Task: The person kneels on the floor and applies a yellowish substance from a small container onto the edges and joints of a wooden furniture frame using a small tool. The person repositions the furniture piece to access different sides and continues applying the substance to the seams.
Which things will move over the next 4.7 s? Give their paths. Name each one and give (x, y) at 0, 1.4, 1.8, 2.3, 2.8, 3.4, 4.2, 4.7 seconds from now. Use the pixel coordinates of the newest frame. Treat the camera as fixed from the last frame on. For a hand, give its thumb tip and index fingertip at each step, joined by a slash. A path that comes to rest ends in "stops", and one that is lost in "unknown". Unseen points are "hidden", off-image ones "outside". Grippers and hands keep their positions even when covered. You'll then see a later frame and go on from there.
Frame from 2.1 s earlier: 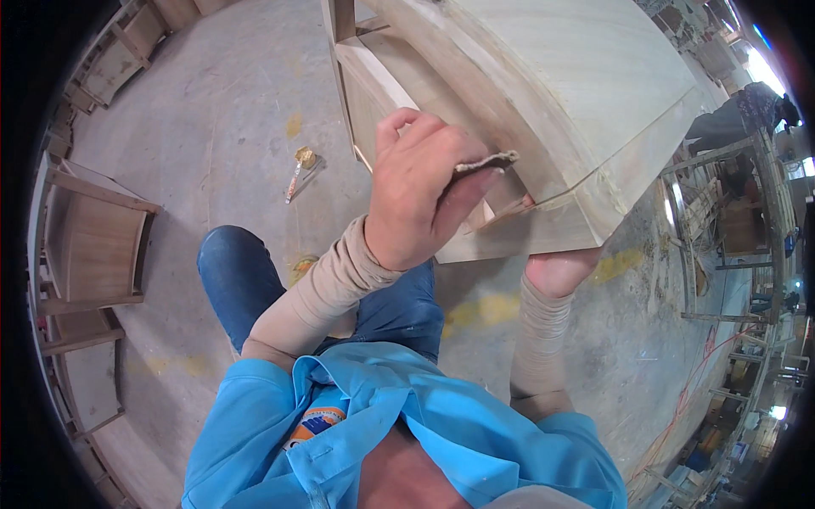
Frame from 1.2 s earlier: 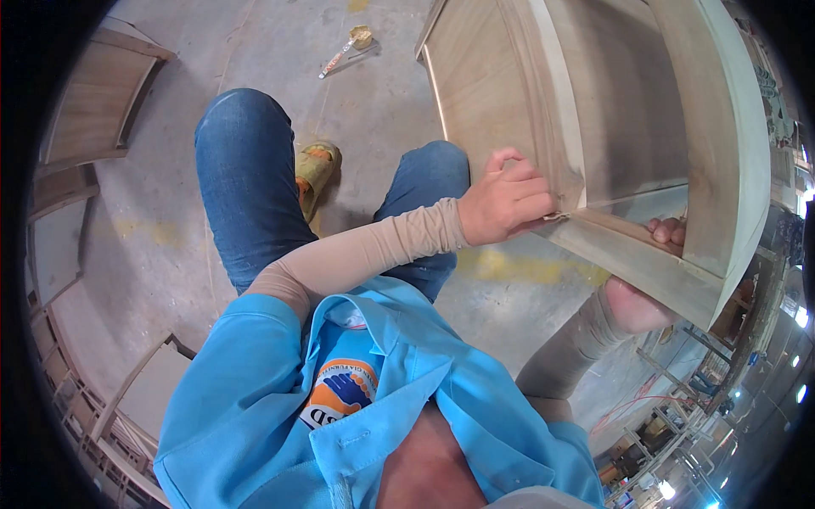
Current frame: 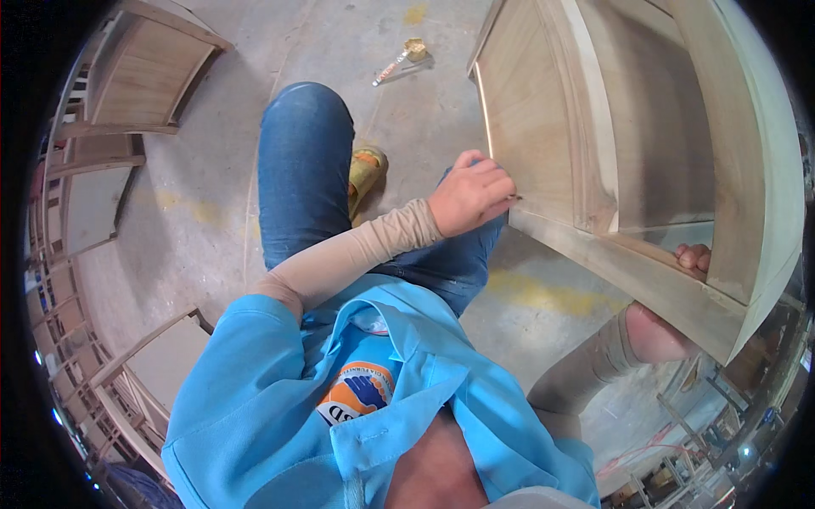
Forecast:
wooden cabinet frame: (630, 159) (619, 167) (636, 177) (640, 197) (621, 200) (642, 194) stops
dark red sandpaper: (513, 197) (440, 49) (387, 46) (406, 80) (419, 58) (375, 27) (317, 106) (318, 160)
narrow putty knife: (391, 67) (391, 67) (391, 67) (410, 72) (421, 48) (377, 31) (318, 102) (323, 151)
small container of yellow putty: (415, 50) (415, 50) (415, 50) (415, 50) (430, 59) (422, 47) (419, 77) (357, 75)
left hand: (507, 202)/(507, 195) (445, 54)/(462, 44) (390, 52)/(391, 49) (411, 87)/(406, 76) (431, 75)/(420, 55) (382, 33)/(385, 29) (324, 86)/(336, 85) (334, 155)/(336, 151)
right hand: (726, 330)/(729, 258) (611, 271)/(631, 251) (673, 343)/(679, 291) (675, 378)/(683, 334) (673, 379)/(682, 348) (460, 172)/(496, 153) (424, 88)/(422, 74) (386, 156)/(399, 100)

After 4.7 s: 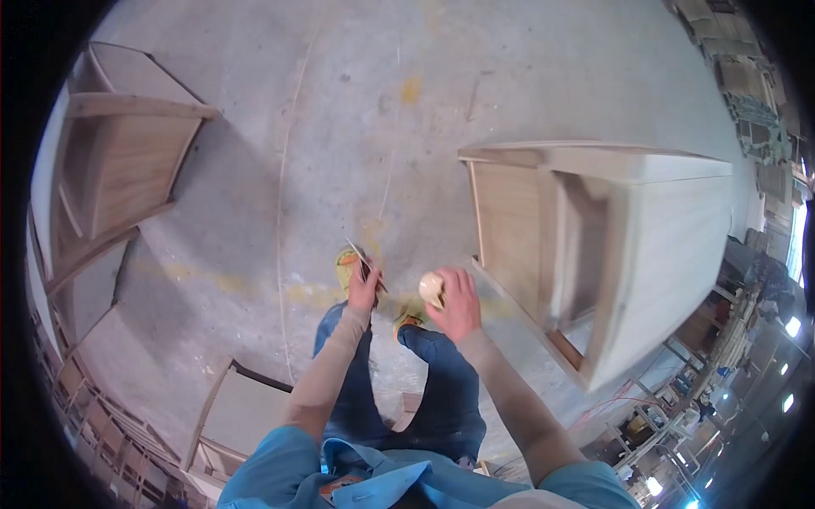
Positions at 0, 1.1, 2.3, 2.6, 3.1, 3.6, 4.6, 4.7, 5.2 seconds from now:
dark red sandpaper: (364, 270) outside (743, 95) (750, 121) (752, 144) (743, 131) (697, 247) stops
narrow putty knife: (364, 261) outside (763, 113) (772, 151) (776, 132) (767, 134) (736, 204) (751, 195) (779, 192)
small container of yellow putty: (433, 289) (681, 219) (684, 227) (684, 227) (684, 227) (684, 227) (638, 222) (638, 223) (739, 180)
left hand: (377, 268)/(374, 260) outside (750, 96)/(749, 103) (760, 121)/(753, 127) (763, 160)/(758, 165) (757, 156)/(749, 149) (734, 232)/(722, 221) (745, 204)/(736, 193) (773, 191)/(771, 193)
right hand: (433, 299)/(440, 271) (640, 213)/(672, 228) (747, 113)/(739, 116) (769, 143)/(759, 133) (774, 151)/(762, 145) (761, 149)/(750, 138) (635, 191)/(614, 241) (634, 203)/(619, 243) (728, 165)/(730, 195)

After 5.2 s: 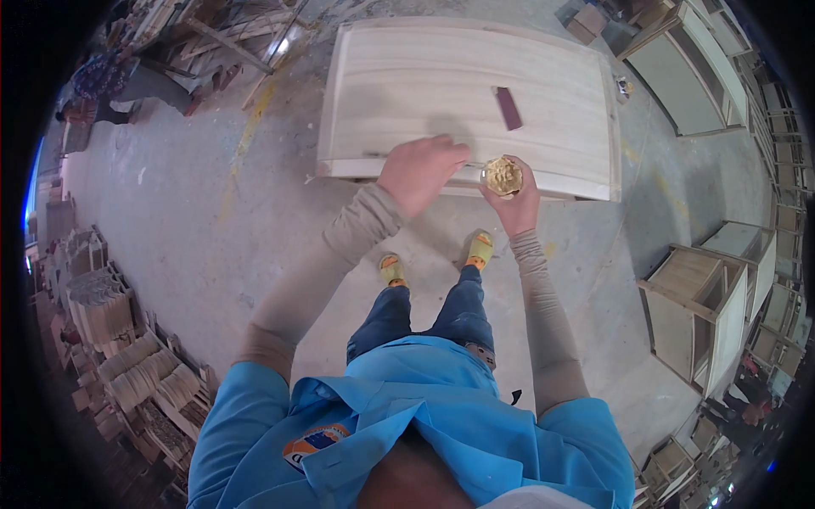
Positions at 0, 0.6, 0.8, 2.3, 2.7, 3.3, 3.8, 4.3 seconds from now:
narrow putty knife: (427, 160) (329, 187) (346, 198) (377, 190) (320, 194) (336, 191) (338, 188) (303, 217)
small container of yellow putty: (502, 176) (393, 220) (396, 221) (446, 141) (468, 124) (498, 101) (506, 96) (517, 93)
left hand: (458, 164)/(455, 160) (375, 206)/(374, 202) (372, 210)/(368, 204) (368, 194)/(369, 192) (318, 192)/(320, 185) (338, 194)/(334, 192) (340, 189)/(334, 188) (309, 219)/(302, 219)
right hand: (483, 188)/(506, 159) (387, 227)/(399, 195) (391, 229)/(406, 197) (433, 154)/(444, 126) (450, 137)/(455, 114) (486, 117)/(492, 94) (493, 111)/(499, 86) (506, 106)/(506, 88)

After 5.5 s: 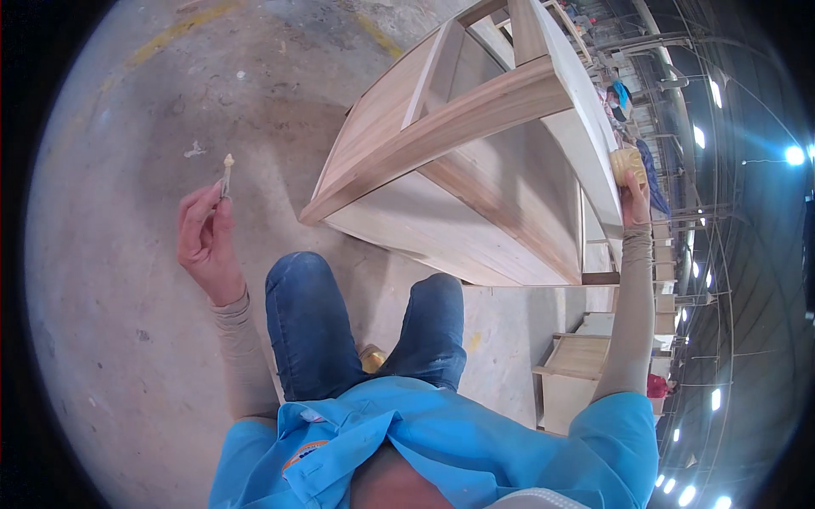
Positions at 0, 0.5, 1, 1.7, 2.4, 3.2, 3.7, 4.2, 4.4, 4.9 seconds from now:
dark red sandpaper: (625, 181) (625, 181) (625, 181) (625, 181) (625, 181) (625, 181) (631, 161) (320, 320) stops
narrow putty knife: (225, 182) (240, 178) (303, 174) (352, 186) (383, 174) (456, 175) (412, 207) (419, 202) (402, 206) (319, 195)
small container of yellow putty: (627, 167) (632, 167) (659, 182) (569, 302) (431, 333) (459, 332) stops
left hand: (222, 203)/(216, 185) (237, 199)/(233, 180) (295, 194)/(296, 174) (346, 206)/(353, 185) (403, 148)/(401, 110) (467, 160)/(471, 129) (410, 198)/(414, 164) (412, 199)/(414, 167) (394, 202)/(399, 172) (311, 185)/(304, 157)
right hand: (627, 170)/(627, 156) (611, 170)/(621, 153) (628, 169)/(644, 156) (541, 307)/(563, 287) (424, 328)/(440, 335) (624, 270)/(637, 263) (633, 181)/(645, 167) (608, 237)/(618, 210) (601, 167)/(601, 151) (589, 151)/(590, 148)

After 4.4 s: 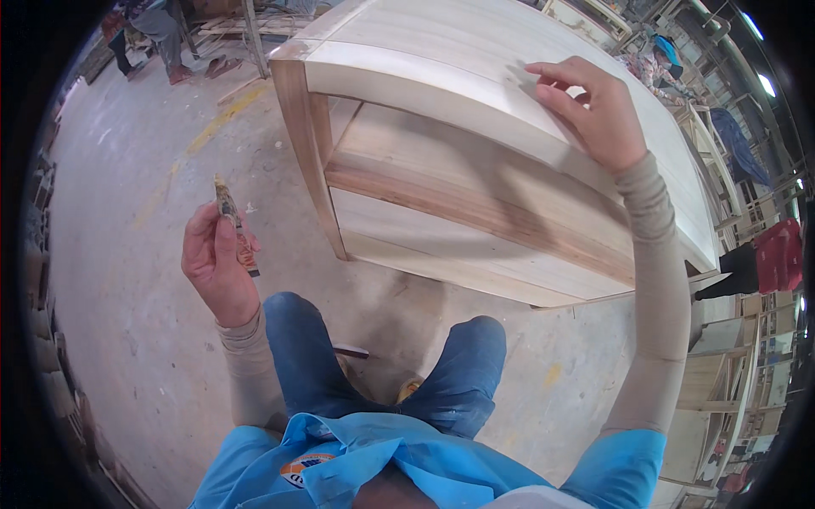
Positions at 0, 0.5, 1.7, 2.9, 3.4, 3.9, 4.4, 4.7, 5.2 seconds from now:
wooden cabinet frame: (484, 159) (484, 159) (491, 150) (518, 125) (516, 142) (513, 139) (520, 131) stops
narrow putty knife: (234, 227) (228, 230) (244, 122) (273, 99) (269, 99) (313, 78) (356, 71) (358, 60) (366, 52)
left hand: (220, 225)/(219, 203) (213, 224)/(212, 207) (242, 127)/(239, 107) (267, 113)/(268, 99) (262, 117)/(265, 102) (312, 95)/(311, 78) (355, 79)/(355, 63) (359, 70)/(359, 55) (367, 64)/(366, 50)
right hand: (542, 93)/(532, 72) (519, 83)/(519, 78) (587, 128)/(579, 76) (571, 20)/outside (591, 29)/outside (590, 23)/outside (589, 17)/outside stops

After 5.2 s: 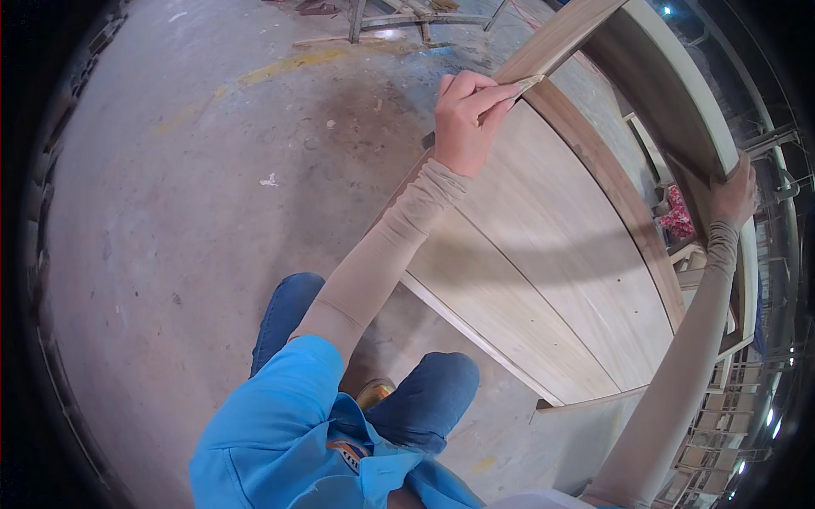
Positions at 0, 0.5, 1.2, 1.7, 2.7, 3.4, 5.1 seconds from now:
wooden cabinet frame: (586, 229) (588, 229) (586, 226) (589, 225) (585, 226) (578, 230) (569, 230)
left hand: (507, 105)/(517, 89) (501, 104)/(514, 89) (508, 102)/(521, 89) (509, 97)/(522, 86) (497, 114)/(512, 100) (509, 106)/(519, 98) (493, 101)/(499, 94)

